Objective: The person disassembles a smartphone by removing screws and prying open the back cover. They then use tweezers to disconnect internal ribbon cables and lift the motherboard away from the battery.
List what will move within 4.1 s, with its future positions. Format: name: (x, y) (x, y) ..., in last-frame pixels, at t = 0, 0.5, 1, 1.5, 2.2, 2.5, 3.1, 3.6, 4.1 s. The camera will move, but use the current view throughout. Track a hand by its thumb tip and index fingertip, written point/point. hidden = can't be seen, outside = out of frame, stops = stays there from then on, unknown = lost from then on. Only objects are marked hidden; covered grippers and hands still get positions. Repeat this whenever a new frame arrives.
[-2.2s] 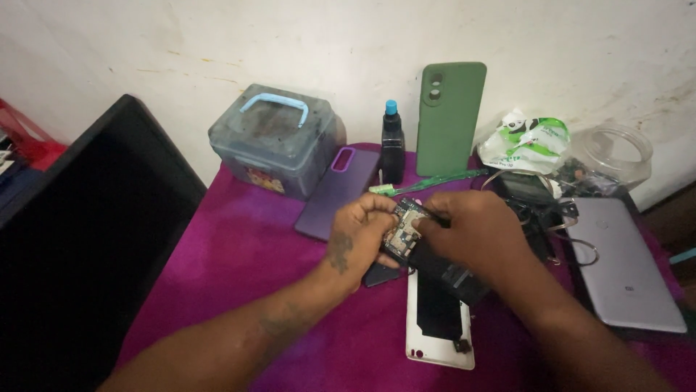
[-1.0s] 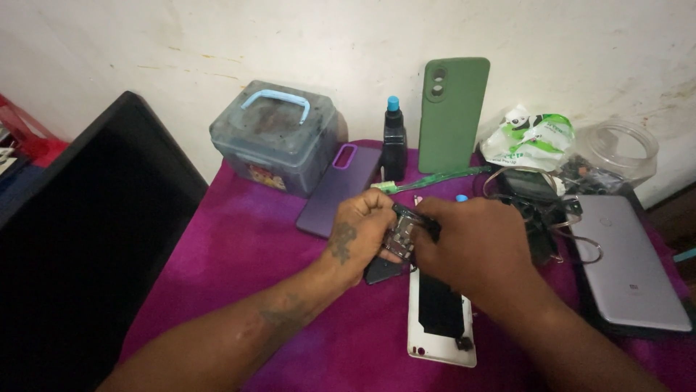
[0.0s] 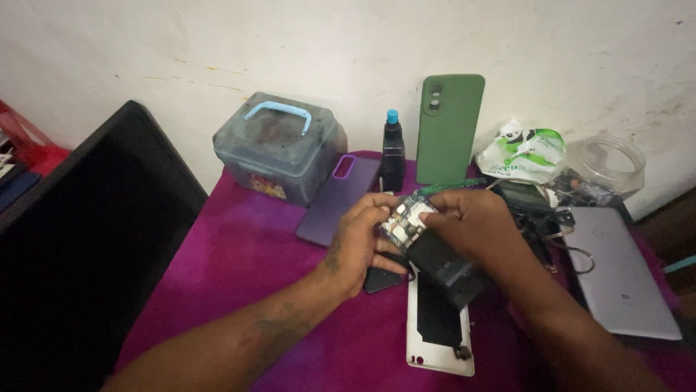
opened black smartphone: (434, 250) (424, 236) (412, 241) (408, 241) (402, 249) (406, 251) stops
blue screwdriver: (452, 258) (452, 258) (452, 258) (452, 258) (452, 258) (452, 258) (452, 258) (458, 240) (464, 222)
left hand: (389, 212)/(400, 206) (409, 235)/(411, 207) (408, 226)/(411, 200) (411, 225)/(408, 202) (412, 225)/(407, 211) (415, 233)/(409, 211) (416, 236)/(412, 209) stops
right hand: (419, 215)/(426, 217) (422, 199)/(424, 198) (424, 210)/(422, 197) (423, 212)/(424, 201) (419, 222)/(416, 209) (420, 220)/(423, 205) (448, 208)/(459, 206) (445, 212)/(451, 209) (456, 199)/(451, 192)

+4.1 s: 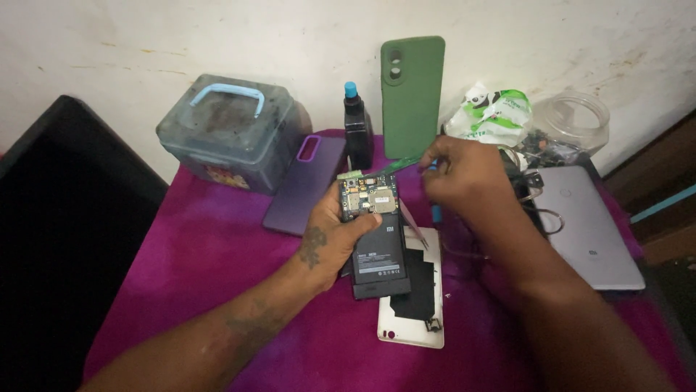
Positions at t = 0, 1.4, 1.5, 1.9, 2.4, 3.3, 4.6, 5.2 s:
blue screwdriver: (435, 196) (446, 163) (442, 164) (433, 168) (427, 177) (421, 181) (441, 175) (486, 142)
right hand: (428, 173)/(423, 166) (448, 158)/(492, 116) (440, 165)/(483, 118) (432, 168)/(458, 131) (430, 176)/(438, 146) (416, 182)/(439, 140) (431, 174)/(471, 121) (490, 133)/(536, 75)

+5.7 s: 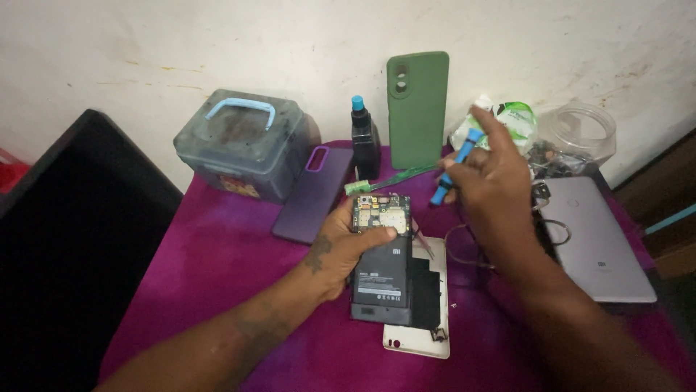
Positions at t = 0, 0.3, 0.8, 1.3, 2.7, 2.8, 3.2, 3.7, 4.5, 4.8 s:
opened black smartphone: (382, 259) (385, 277) (390, 292) (390, 287) (382, 271) (382, 270) (381, 264) (383, 248) (388, 213) (385, 210)
blue screwdriver: (456, 167) (441, 175) (444, 174) (461, 160) (425, 190) (423, 193) (423, 223) stops
pink tweezers: (420, 235) (420, 235) (420, 235) (420, 235) (420, 235) (420, 235) (420, 235) (412, 229) (426, 176) (424, 188)
left hand: (394, 234)/(384, 206) (406, 250)/(397, 222) (414, 265)/(409, 246) (414, 263)/(405, 246) (401, 243)/(393, 220) (398, 242)/(391, 217) (392, 236)/(383, 210) (392, 220)/(381, 195) (402, 187)/(389, 160) (402, 185)/(391, 160)
right hand: (449, 164)/(475, 108) (435, 175)/(450, 124) (441, 169)/(456, 124) (457, 158)/(473, 113) (425, 186)/(420, 180) (424, 197)/(415, 184) (420, 204)/(433, 208) (414, 201)/(438, 205) (427, 166)/(426, 177) (427, 171)/(430, 182)

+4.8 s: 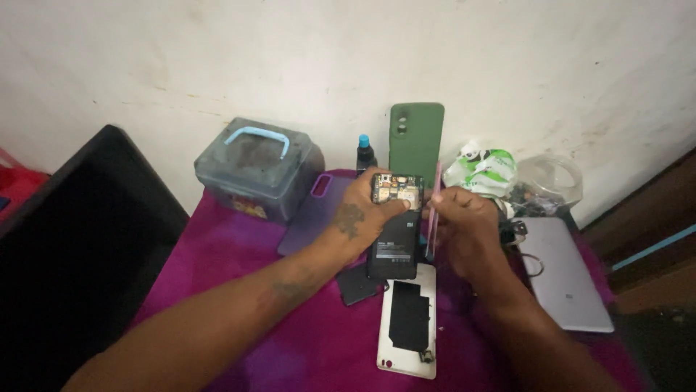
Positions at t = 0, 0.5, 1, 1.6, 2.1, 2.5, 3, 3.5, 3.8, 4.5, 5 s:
pink tweezers: (435, 209) (421, 209) (472, 171) (452, 112) (473, 147) (466, 149) (459, 153) (461, 152) (461, 152) (456, 155) (456, 157)
left hand: (412, 205)/(402, 181) (419, 210)/(407, 191) (413, 205)/(410, 200) (414, 203)/(411, 201) (413, 207)/(408, 206) stops
right hand: (435, 194)/(436, 204) (420, 202)/(421, 210) (479, 164)/(468, 162) (452, 108)/(454, 105) (470, 150)/(477, 131) (446, 165)/(456, 135) (434, 169)/(445, 136) (436, 171)/(445, 136) (437, 169)/(449, 132) (432, 177)/(441, 136) (429, 178)/(440, 137)

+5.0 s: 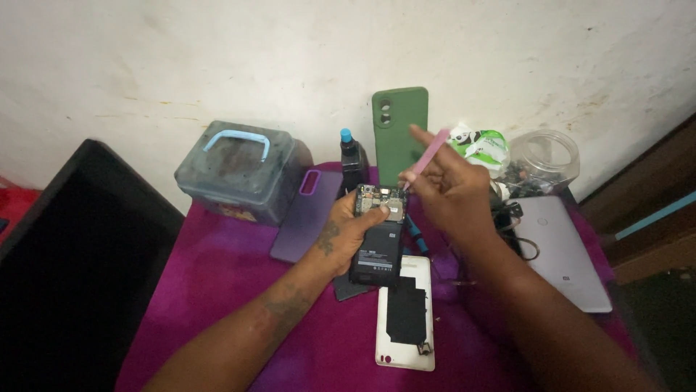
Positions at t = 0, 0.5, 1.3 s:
pink tweezers: (426, 158) (425, 168) (439, 148)
right hand: (409, 175)/(416, 129) (407, 181)/(411, 135) (424, 163)/(433, 122)

